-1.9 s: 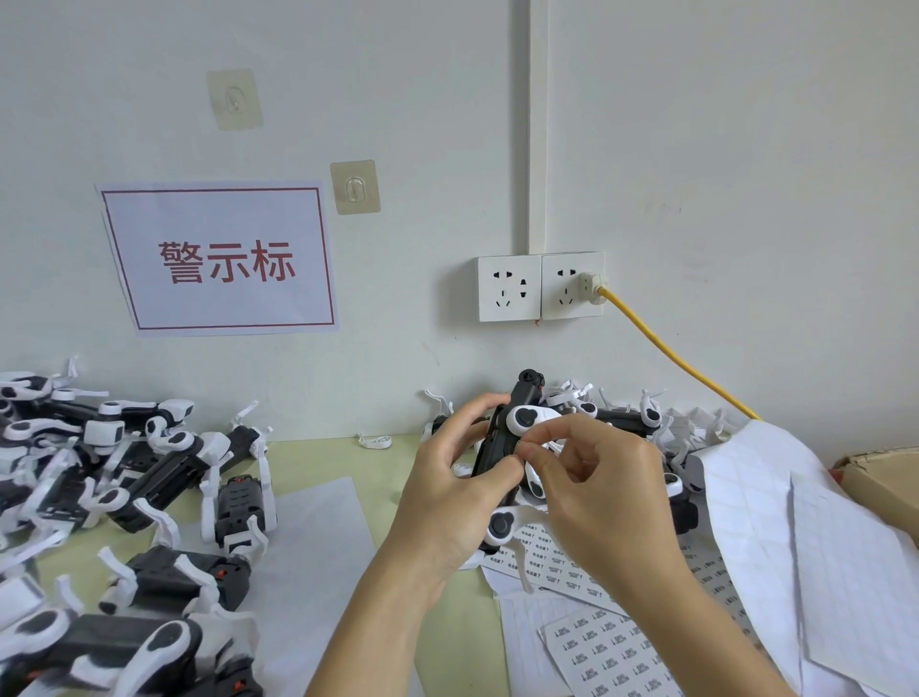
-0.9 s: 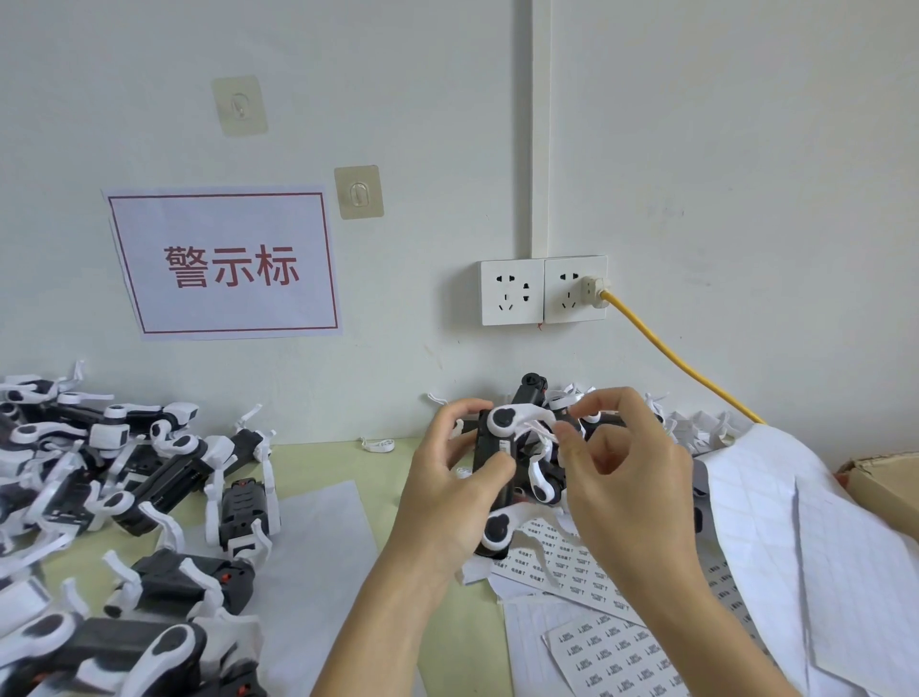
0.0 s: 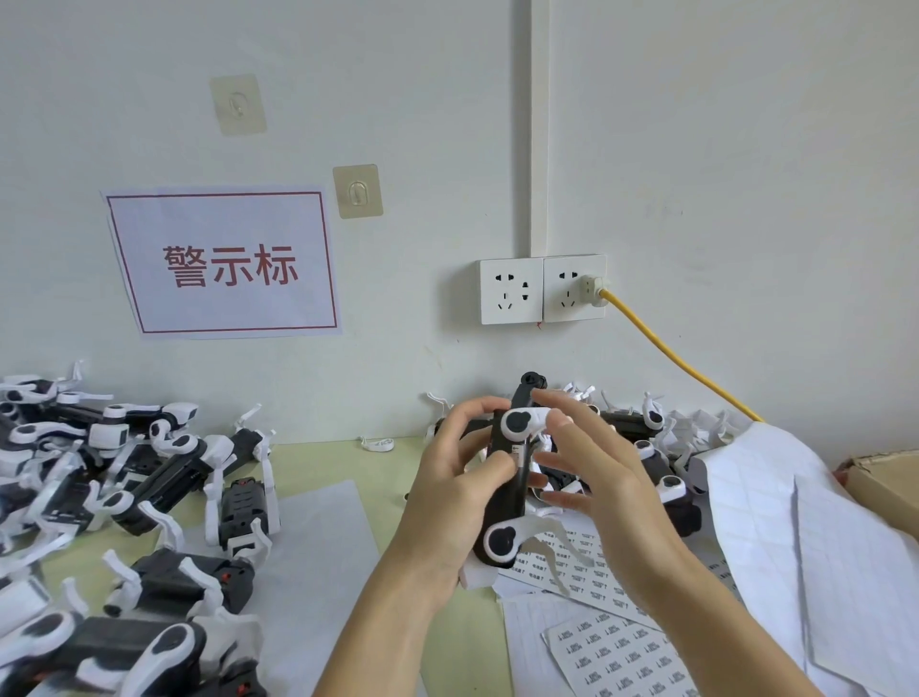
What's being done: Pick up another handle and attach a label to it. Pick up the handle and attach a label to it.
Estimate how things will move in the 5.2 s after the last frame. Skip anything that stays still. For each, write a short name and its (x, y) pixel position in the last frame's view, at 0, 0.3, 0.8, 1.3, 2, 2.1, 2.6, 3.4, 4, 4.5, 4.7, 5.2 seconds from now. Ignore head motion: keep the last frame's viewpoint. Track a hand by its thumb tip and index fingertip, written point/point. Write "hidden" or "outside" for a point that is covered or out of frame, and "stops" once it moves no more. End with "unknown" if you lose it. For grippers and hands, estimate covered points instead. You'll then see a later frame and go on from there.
black and white robot-dog-shaped handle: (507, 486) (527, 474) (549, 422) (491, 427) (586, 461) (665, 434) hidden hidden hidden hidden hidden hidden
black and white robot-dog-shaped handle: (244, 513) (244, 513) (244, 513) (244, 513) (244, 513) (244, 513) (244, 513) (300, 454) (519, 462) (464, 473) (405, 496) (401, 498)
small white label: (517, 454) (543, 451) (571, 415) (589, 440) (615, 475) (690, 439) hidden hidden hidden hidden hidden hidden
left hand: (513, 461)/(519, 411) (527, 469)/(530, 387) (497, 431)/(502, 440) (434, 426)/(444, 403) (504, 429)/(527, 432) (505, 435)/(528, 435) (480, 483)/(481, 471) (329, 456)/(309, 451) (480, 439)/(510, 462) (453, 491)/(428, 458) (407, 512)/(376, 488) (392, 523)/(390, 465)
right hand: (556, 419)/(528, 385) (555, 409)/(532, 402) (602, 396)/(605, 373) (555, 473)/(545, 392) (630, 456)/(634, 499) (712, 426)/(702, 488) (701, 450)/(677, 442) (598, 458)/(574, 463) (551, 437)/(538, 418) (534, 455)/(539, 435) (560, 526)/(577, 502) (575, 564)/(583, 503)

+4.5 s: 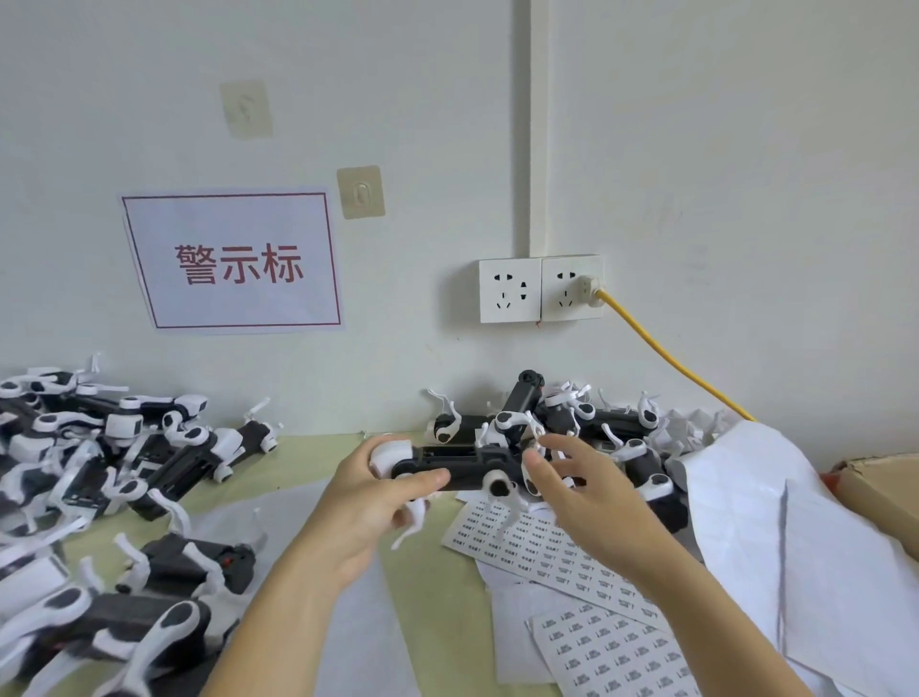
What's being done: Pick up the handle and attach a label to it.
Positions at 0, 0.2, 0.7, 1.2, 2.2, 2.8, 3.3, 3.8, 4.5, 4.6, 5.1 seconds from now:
black and white robot-dog-shaped handle: (452, 467) (398, 488) (393, 489) (371, 490) stops
narrow sheet of printed labels: (553, 556) (553, 556) (562, 560) (581, 499) (501, 452) (514, 457) (511, 461) (509, 463) (507, 468) (507, 468) (510, 481)
left hand: (445, 485)/(423, 453) (402, 503)/(373, 480) (387, 514)/(387, 459) (437, 498)/(403, 453) (458, 420)/(450, 443) (521, 463)/(535, 471) (512, 471)/(527, 486) (519, 481)/(537, 500) (536, 477)/(543, 495) (529, 481)/(543, 495) (523, 487)/(539, 494)
right hand: (521, 452)/(529, 432) (548, 520)/(567, 497) (562, 557)/(573, 499) (565, 465)/(569, 458) (539, 457)/(543, 475) (529, 474)/(522, 491) (528, 477)/(518, 495) (531, 485)/(525, 503) (529, 485)/(522, 498) (531, 486)/(522, 498) (534, 490)/(526, 504)

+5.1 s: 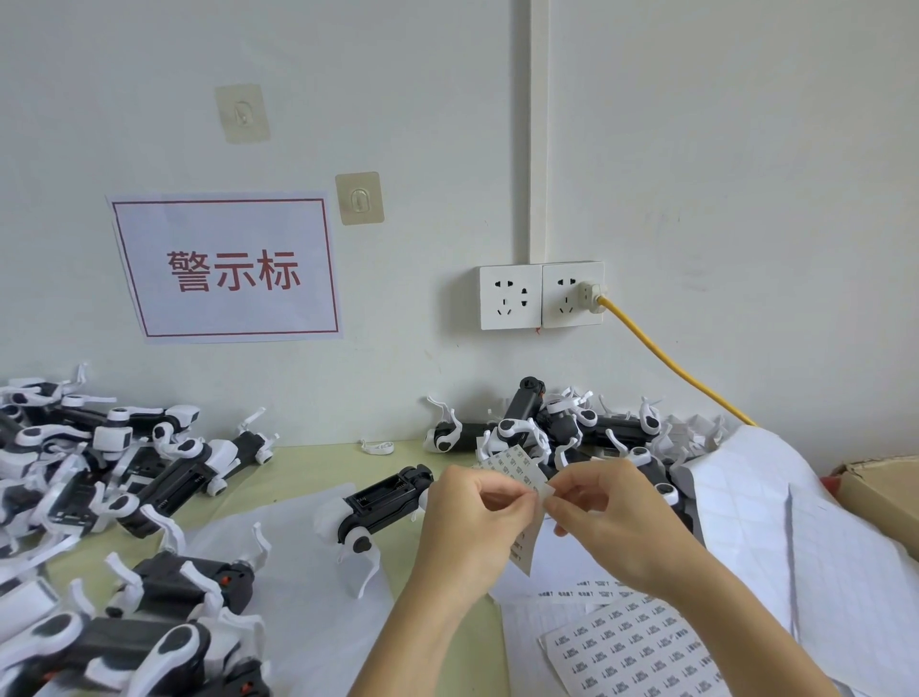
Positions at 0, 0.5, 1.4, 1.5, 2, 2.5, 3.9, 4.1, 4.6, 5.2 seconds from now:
black and white robot-dog-shaped handle: (383, 503) (383, 503) (383, 503) (383, 503) (383, 503) (383, 503) (493, 477) (502, 481) stops
narrow sheet of printed labels: (526, 492) (528, 495) (544, 506) (553, 513) (567, 579) stops
small white label: hidden hidden (503, 468) (495, 462) (491, 461) (503, 448) (525, 467) (529, 471) (531, 481) hidden
left hand: (533, 497)/(551, 504) (533, 490)/(546, 500) (490, 466)/(500, 474) (482, 464)/(494, 470) (482, 465)/(494, 468) (496, 447)/(519, 454) (524, 488)/(515, 436) (530, 495)/(523, 430) (534, 504)/(527, 420) (534, 497)/(522, 423)
right hand: (544, 499)/(537, 514) (547, 496)/(539, 515) (596, 474)/(599, 514) (621, 478)/(633, 523) (514, 492)/(475, 501) (525, 478)/(478, 462) (527, 463)/(529, 474) (534, 467)/(537, 476) (536, 473)/(538, 488) (530, 468)/(532, 482)

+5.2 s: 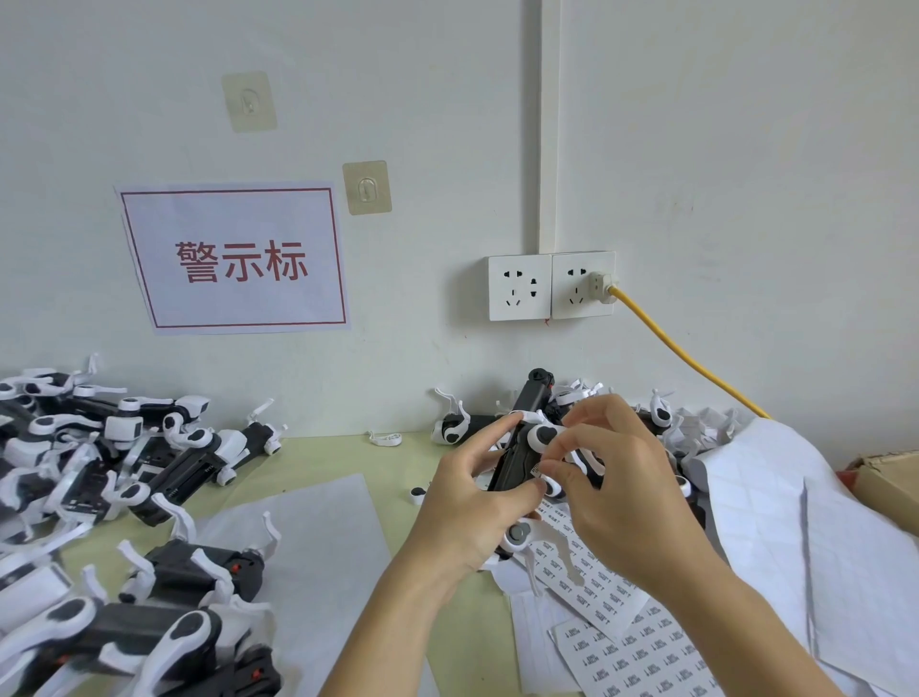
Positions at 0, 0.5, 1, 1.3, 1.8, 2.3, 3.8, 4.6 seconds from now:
left hand: (545, 487)/(532, 413) (550, 472)/(535, 409) (542, 483)/(537, 411) (546, 473)/(538, 409) (542, 467)/(535, 411) (538, 463)/(536, 407) (507, 444)/(508, 414) (524, 453)/(519, 412)
right hand: (540, 459)/(544, 473) (543, 455)/(543, 469) (546, 463)/(546, 473) (544, 461)/(544, 472) (541, 457)/(538, 466) (535, 468)/(534, 467) (526, 454)/(523, 415) (525, 447)/(522, 435)

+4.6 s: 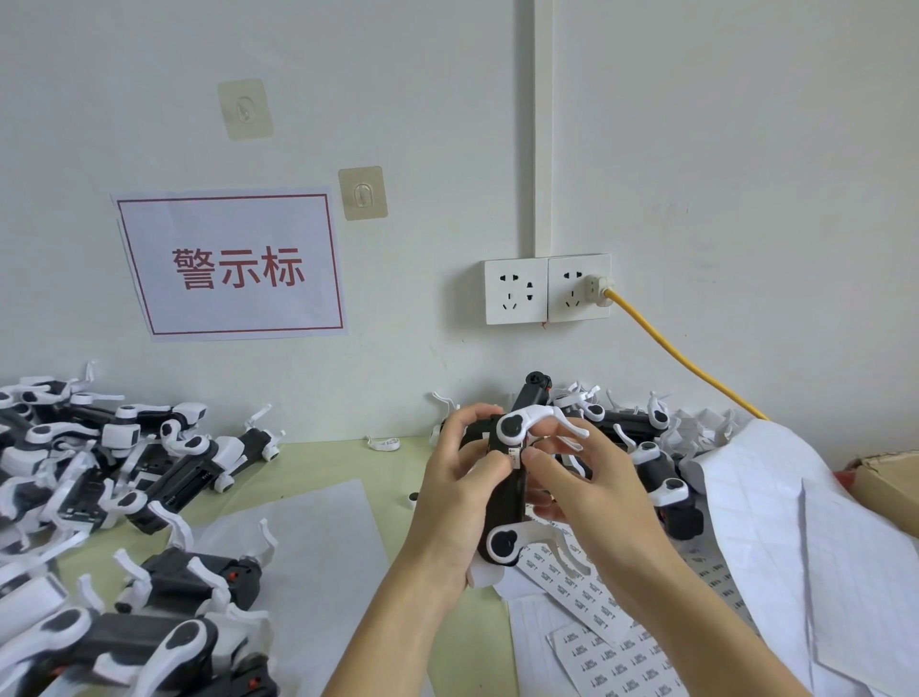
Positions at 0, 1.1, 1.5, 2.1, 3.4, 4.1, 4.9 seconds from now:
black and white robot-dog-shaped handle: (504, 487) (513, 471) (531, 458) (518, 429) (608, 444) hidden hidden
black and white robot-dog-shaped handle: (178, 484) (178, 484) (178, 484) (178, 484) (178, 484) (189, 448) (201, 409)
left hand: (519, 457)/(515, 416) (515, 456)/(519, 431) (532, 452)/(521, 424) (486, 443)/(474, 401) (451, 435)/(477, 432) (374, 466)/(372, 452) (242, 410)/(216, 387)
right hand: (521, 451)/(518, 440) (539, 440)/(563, 377) (557, 418)/(546, 392) (565, 450)/(567, 402) (651, 424)/(609, 455) (697, 421)/(666, 401) (566, 461)/(534, 458)

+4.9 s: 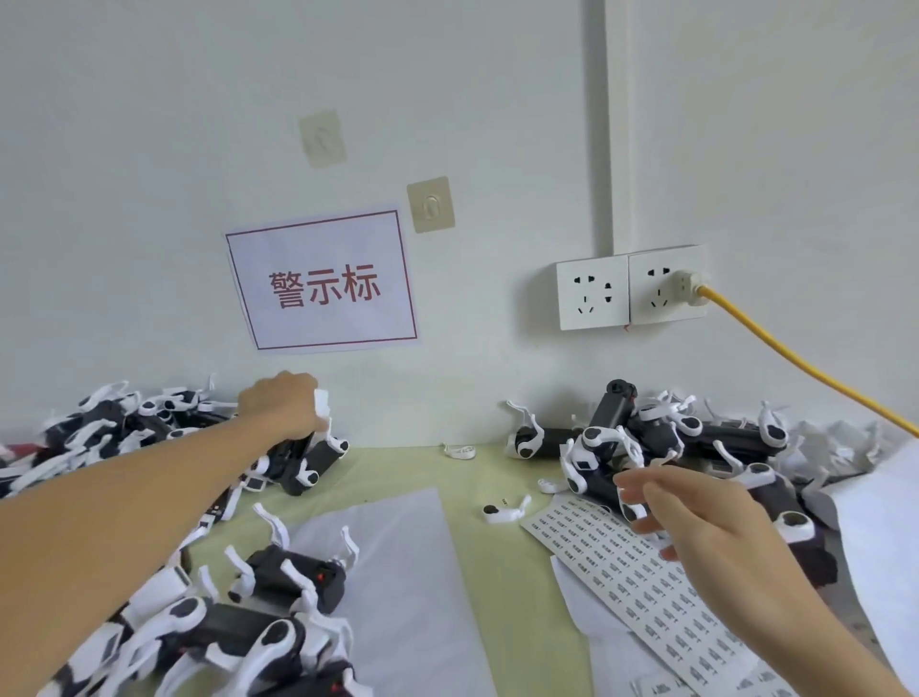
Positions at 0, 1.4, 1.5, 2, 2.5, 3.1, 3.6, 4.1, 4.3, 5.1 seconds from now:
black and white robot-dog-shaped handle: (287, 424) (420, 560) stops
narrow sheet of printed labels: (632, 586) (632, 586) (619, 602) (652, 528) (644, 528) (619, 556) (618, 558) (614, 563) (616, 564) (663, 572)
left hand: (327, 419)/(306, 398) (452, 480)/(410, 474) (478, 460)/(447, 443) (667, 508)/(648, 466) (645, 513)/(640, 466) (605, 481)/(617, 490) (603, 483)/(610, 497) (597, 486)/(611, 502) (596, 484)/(614, 501) (550, 473)/(566, 480)
right hand: (650, 487)/(613, 483) (632, 633)/(660, 550) (631, 606)/(646, 534) (657, 476)/(628, 468) (650, 476)/(633, 484) (614, 496)/(590, 504) (614, 502)/(584, 508) (609, 495)/(587, 504) (612, 496)/(594, 509) (708, 522)/(706, 552)

